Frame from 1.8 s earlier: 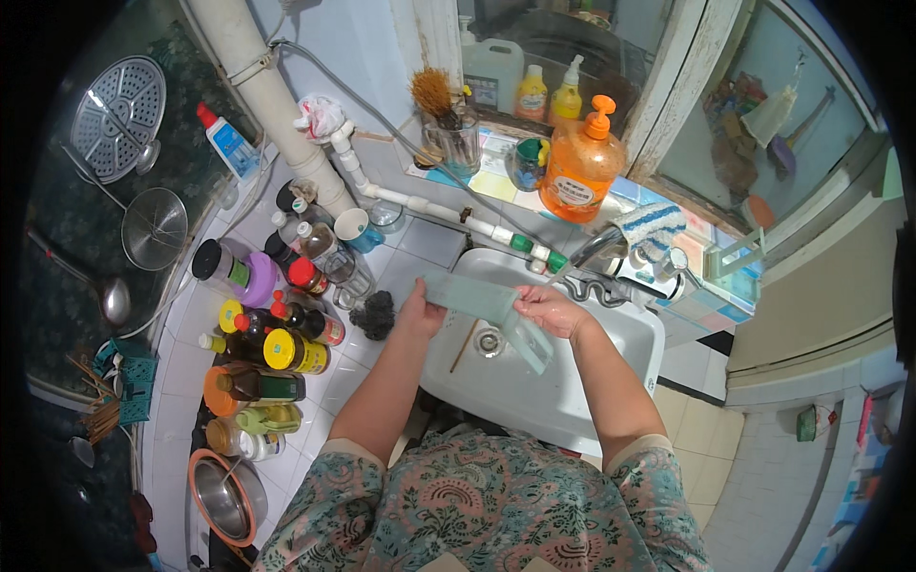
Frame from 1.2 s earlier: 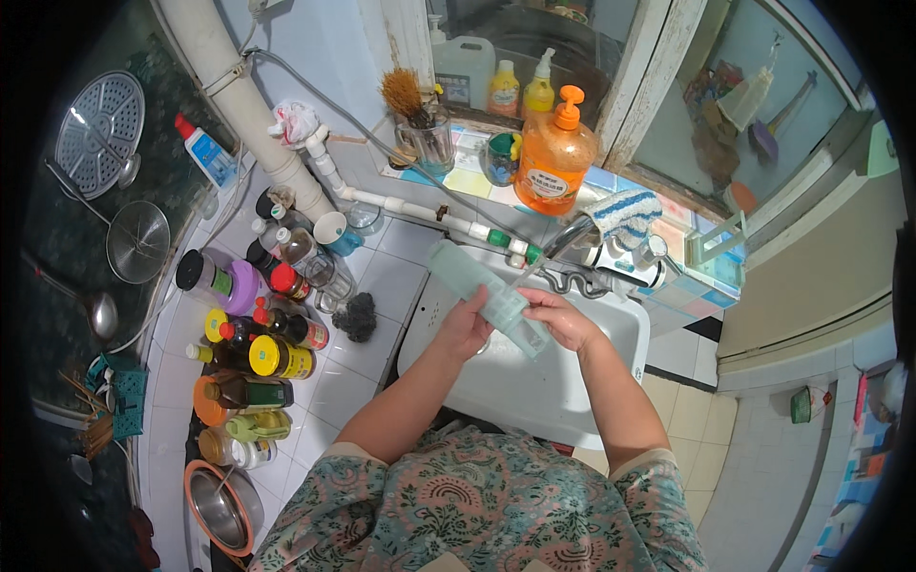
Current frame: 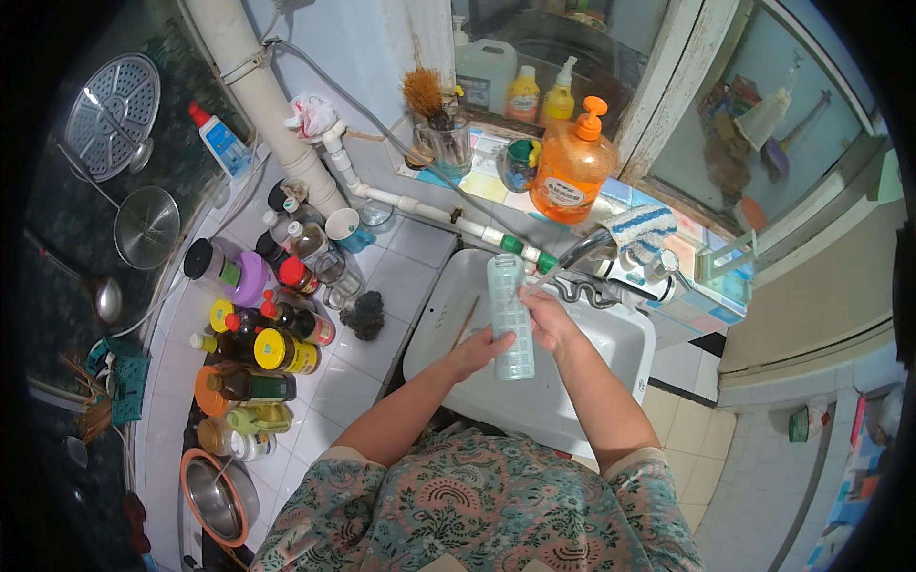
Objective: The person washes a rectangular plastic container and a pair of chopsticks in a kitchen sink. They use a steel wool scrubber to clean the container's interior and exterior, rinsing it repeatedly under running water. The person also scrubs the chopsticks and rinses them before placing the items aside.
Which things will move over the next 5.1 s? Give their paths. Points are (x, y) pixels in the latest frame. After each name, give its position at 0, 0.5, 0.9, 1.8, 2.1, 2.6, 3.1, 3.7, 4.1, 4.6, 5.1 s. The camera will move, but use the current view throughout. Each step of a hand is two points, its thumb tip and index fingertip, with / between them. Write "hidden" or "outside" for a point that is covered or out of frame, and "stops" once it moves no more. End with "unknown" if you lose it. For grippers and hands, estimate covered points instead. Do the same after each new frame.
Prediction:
pale green hinged plastic filter case: (510, 316) (495, 313) (492, 306) (530, 327) (540, 337) (547, 338) (526, 318) (520, 325) (520, 340) (509, 342) (508, 340)
left hand: (513, 337)/(517, 326) (510, 308)/(479, 290) (469, 294)/(457, 259) (498, 299)/(501, 295) (514, 313)/(517, 311) (516, 302)/(514, 295) (463, 325)/(467, 321) (501, 325)/(502, 311) (519, 329)/(519, 318) (502, 337)/(506, 320) (497, 333)/(498, 313)
right hand: (518, 290)/(508, 289) (493, 312)/(497, 287) (534, 337)/(541, 320) (591, 363)/(583, 350) (613, 372)/(603, 357) (620, 380)/(609, 363) (580, 360)/(574, 339) (550, 376)/(535, 357) (531, 329)/(543, 301) (517, 312)/(510, 300) (505, 308)/(502, 297)

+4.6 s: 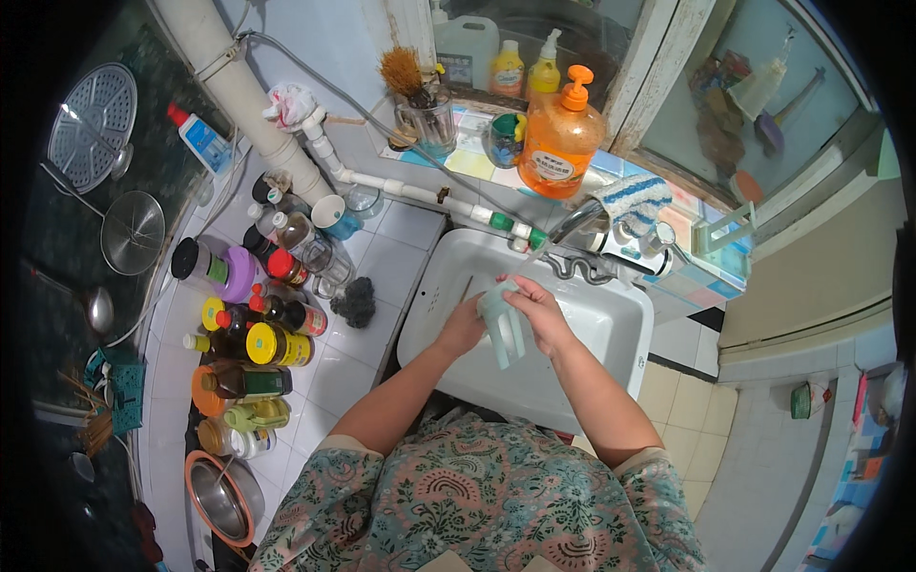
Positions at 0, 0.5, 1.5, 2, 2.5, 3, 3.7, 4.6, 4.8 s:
pale green hinged plastic filter case: (502, 322) (501, 320) (521, 309) (491, 308) (458, 304) (506, 313) (506, 315) (516, 307) (525, 292)
steel wool scrubber: (355, 302) (355, 302) (355, 302) (355, 302) (355, 302) (355, 302) (415, 290) (485, 295) (476, 272)
left hand: (495, 317)/(499, 299) (490, 313)/(490, 293) (512, 322)/(506, 301) (486, 302)/(480, 292) (455, 306)/(452, 297) (494, 331)/(493, 315) (415, 309)/(416, 287) (471, 309)/(490, 290) (464, 293)/(481, 270)
right hand: (509, 291)/(501, 278) (496, 287)/(493, 276) (531, 316)/(535, 305) (539, 333)/(544, 322) (539, 354)/(550, 337) (486, 338)/(507, 299) (494, 339)/(513, 303) (511, 330)/(524, 288) (514, 314)/(533, 279)

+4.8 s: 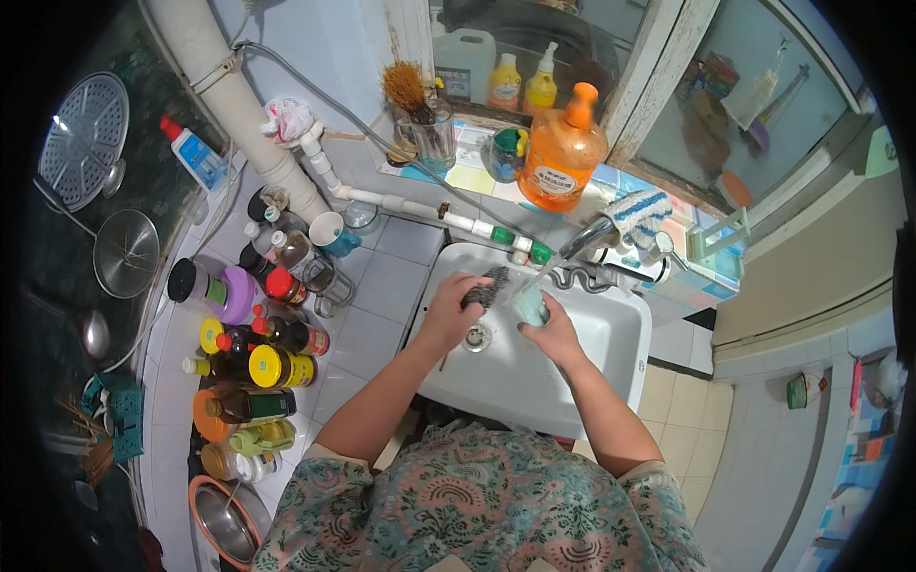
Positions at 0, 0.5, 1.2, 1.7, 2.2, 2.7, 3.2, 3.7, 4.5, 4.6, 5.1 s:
pale green hinged plastic filter case: (531, 306) (521, 348) (500, 315) (508, 323) (491, 318) (503, 325) (498, 328) (479, 328) (390, 306) stops
pale green plastic container with open frame handle: (717, 236) (717, 236) (717, 236) (717, 236) (717, 236) (717, 236) (717, 236) (716, 244) (591, 332) (563, 332) (540, 316)
steel wool scrubber: (487, 289) (509, 275) (444, 270) (375, 271) stops
left hand: (474, 309)/(490, 287) (492, 305)/(511, 287) (437, 282)/(441, 261) (505, 333)/(506, 320) (483, 313)/(487, 318) (489, 318)/(492, 325) (486, 326)/(486, 326) (471, 336)/(453, 316) (375, 324)/(369, 305) (380, 320)/(375, 298) (513, 345)/(521, 330)
right hand: (521, 328)/(538, 293) (504, 336)/(521, 313) (481, 327)/(508, 311) (512, 298)/(516, 298) (612, 297)/(622, 292) (667, 273)/(673, 262) (671, 272)/(676, 264) (710, 245)/(704, 247) (634, 336)/(622, 329) (611, 331)/(597, 326) (574, 308)/(570, 307)

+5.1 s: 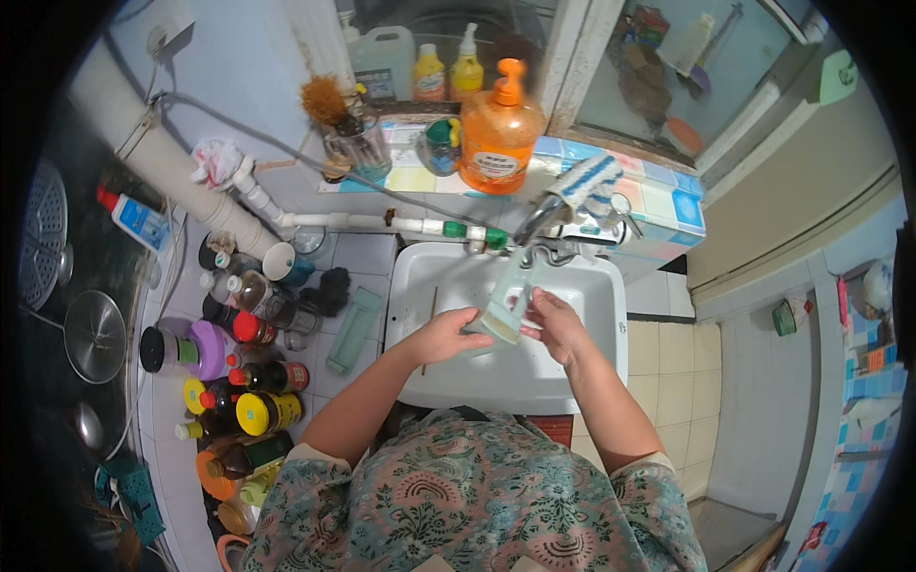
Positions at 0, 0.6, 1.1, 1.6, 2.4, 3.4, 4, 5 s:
pale green plastic container with open frame handle: (507, 305) (500, 279) (479, 261) (465, 272) (470, 274) (479, 305) (476, 308) (469, 301)
left hand: (487, 339)/(492, 321) (496, 309)/(499, 295) (493, 293)/(493, 280) (484, 310)/(484, 304) (476, 321)/(479, 310) (468, 316)/(475, 316) (458, 314)/(465, 315) (455, 307)/(460, 311)
right hand: (540, 287)/(536, 287) (642, 219)/(642, 208) (503, 271)/(503, 255) (494, 280)/(487, 273) (490, 300)/(481, 273) (492, 285)/(488, 297) (465, 308)/(475, 294) (473, 274)/(482, 268)

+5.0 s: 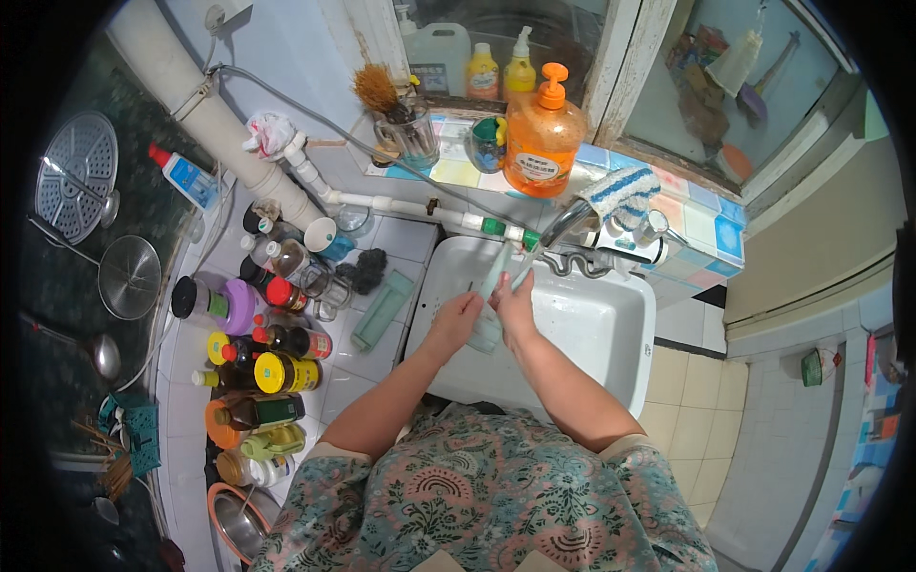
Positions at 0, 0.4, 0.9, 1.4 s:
pale green plastic container with open frame handle: (495, 297) (498, 293) (501, 301) (523, 311)
left hand: (481, 300)/(486, 306) (480, 288)/(491, 298) (460, 293)/(460, 288) (385, 275)/(386, 252)
right hand: (505, 272)/(516, 268) (497, 274)/(482, 275) (495, 301)/(481, 300) (538, 302)/(507, 304)

